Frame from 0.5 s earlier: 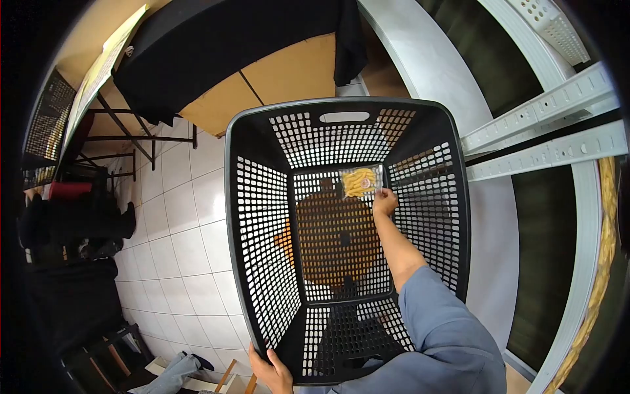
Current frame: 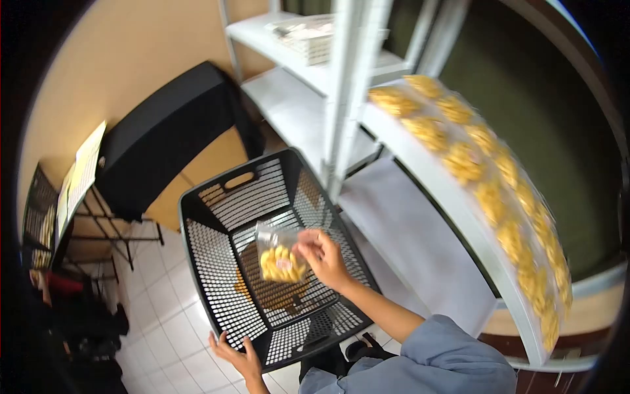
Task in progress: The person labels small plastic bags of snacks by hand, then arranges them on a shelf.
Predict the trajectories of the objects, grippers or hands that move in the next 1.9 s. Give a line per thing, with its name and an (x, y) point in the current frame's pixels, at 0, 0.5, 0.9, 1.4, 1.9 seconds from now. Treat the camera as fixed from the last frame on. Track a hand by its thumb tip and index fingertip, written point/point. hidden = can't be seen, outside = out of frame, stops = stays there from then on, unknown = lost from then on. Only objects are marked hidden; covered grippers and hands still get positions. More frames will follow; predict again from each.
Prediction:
clear bag of yellow snack sticks: (281, 258) (510, 347) (581, 326) (569, 338) (552, 343)
left hand: (243, 341)/(222, 333) (494, 361)/(499, 338) (581, 331)/(586, 303) (570, 347)/(583, 319) (551, 348)/(570, 324)
right hand: (301, 247)/(300, 239) (517, 365)/(537, 342) unknown

